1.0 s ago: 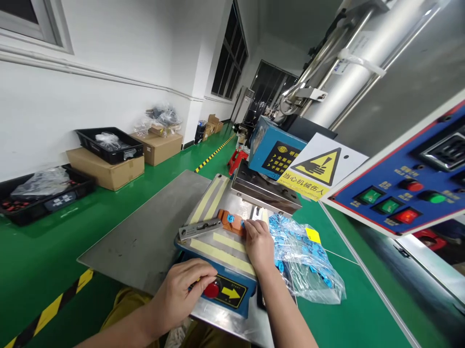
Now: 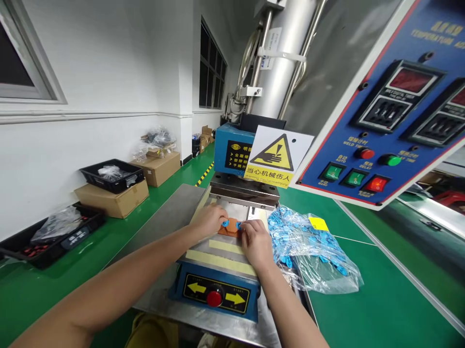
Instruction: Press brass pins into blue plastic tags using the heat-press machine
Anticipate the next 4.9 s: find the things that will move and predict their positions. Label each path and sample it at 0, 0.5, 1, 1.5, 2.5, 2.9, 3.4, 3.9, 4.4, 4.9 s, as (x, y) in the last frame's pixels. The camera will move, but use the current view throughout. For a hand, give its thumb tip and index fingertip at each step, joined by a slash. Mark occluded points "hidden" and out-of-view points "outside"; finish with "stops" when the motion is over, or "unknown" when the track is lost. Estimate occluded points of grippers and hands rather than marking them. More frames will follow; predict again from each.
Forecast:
small brass pin: hidden hidden hidden hidden hidden hidden (295, 303) (260, 301) (228, 296) (206, 292)
small brass pin: hidden hidden hidden hidden hidden (307, 279) (308, 277) (285, 263) (254, 231) (239, 222)
left hand: (224, 218)/(227, 222) (219, 219)/(227, 220) (224, 222)/(232, 220) (280, 301)/(287, 304) (277, 294)/(287, 295) (295, 302)/(304, 309) (299, 304)/(294, 302) (259, 300)/(259, 302) (223, 298)/(228, 301) (203, 291)/(207, 295)
right hand: (246, 231)/(238, 228) (246, 230)/(239, 228) (262, 231)/(252, 226) (295, 301)/(289, 296) (294, 290)/(287, 288) (308, 281)/(302, 277) (311, 282)/(307, 276) (288, 268)/(286, 260) (255, 234)/(257, 227) (243, 222)/(235, 222)

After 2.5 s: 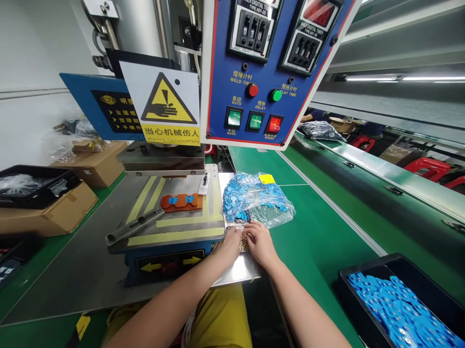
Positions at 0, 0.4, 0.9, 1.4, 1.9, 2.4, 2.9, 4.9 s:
small brass pin: hidden hidden (235, 243) (203, 252) (171, 260) (147, 266) (146, 245) hidden
small brass pin: hidden (254, 223) (252, 220) (226, 216) (200, 198) (186, 194) hidden hidden
left hand: (233, 242)/(242, 239) (244, 242)/(251, 245) (235, 242)/(236, 242) (200, 252)/(204, 254) (166, 263)/(173, 263) (142, 266)/(149, 268) (139, 247)/(147, 248) unknown
right hand: (246, 234)/(241, 235) (254, 224)/(251, 222) (253, 223)/(253, 220) (227, 218)/(228, 213) (200, 200)/(203, 194) (190, 193)/(183, 195) (189, 196)/(183, 200) (200, 197)/(197, 195)

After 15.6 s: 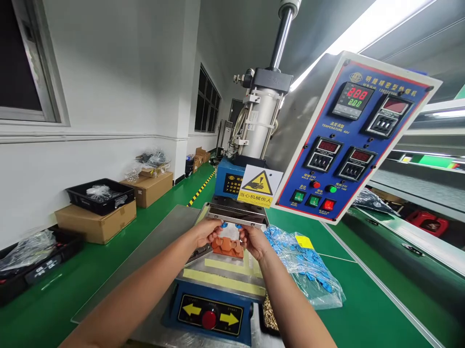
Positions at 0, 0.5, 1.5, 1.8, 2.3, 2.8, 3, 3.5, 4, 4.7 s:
blue plastic tag: (224, 225) (219, 242) hidden hidden hidden hidden hidden hidden hidden hidden
left hand: (224, 225)/(221, 231) (219, 239)/(217, 244) outside outside (305, 279)/(303, 275) (313, 293)/(306, 284) (310, 291)/(306, 285) (312, 294)/(304, 289) (303, 298)/(309, 295) (288, 312)/(290, 307)
right hand: (239, 224)/(240, 230) (239, 227)/(240, 230) outside outside (314, 283)/(311, 278) (324, 296)/(312, 287) (317, 289)/(312, 286) (316, 290)/(311, 288) (315, 289)/(311, 288) (312, 279)/(308, 278)

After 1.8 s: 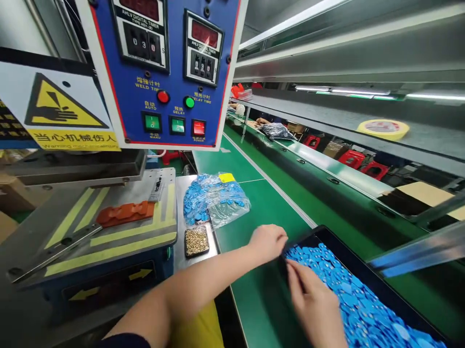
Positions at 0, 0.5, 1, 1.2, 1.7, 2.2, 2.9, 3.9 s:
blue plastic tag: hidden hidden hidden hidden hidden hidden (192, 239) (112, 208)
left hand: (283, 238)/(284, 241) (225, 204)/(226, 202) (231, 211)/(227, 207) (228, 211)/(227, 208) (229, 213)/(225, 212) (223, 218)/(228, 214) (190, 239)/(194, 234) (111, 211)/(119, 207)
right hand: (290, 271)/(284, 263) (232, 204)/(231, 202) (239, 210)/(232, 207) (234, 207)/(232, 207) (234, 208)/(232, 208) (233, 208)/(231, 208) (223, 203)/(220, 203) (127, 208)/(121, 208)

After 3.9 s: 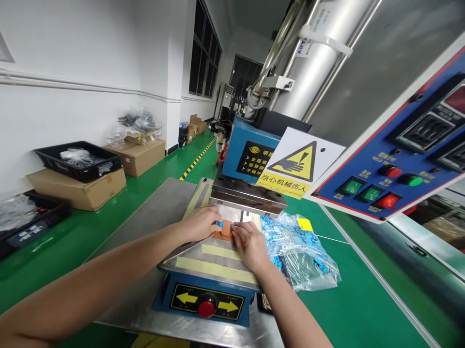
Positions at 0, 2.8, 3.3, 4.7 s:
left hand: (219, 228)/(223, 225) (273, 296)/(279, 293) (274, 293)/(280, 295) (235, 315)/(242, 316)
right hand: (235, 232)/(228, 229) (291, 291)/(284, 284) (288, 292)/(285, 293) (262, 263)/(261, 260)

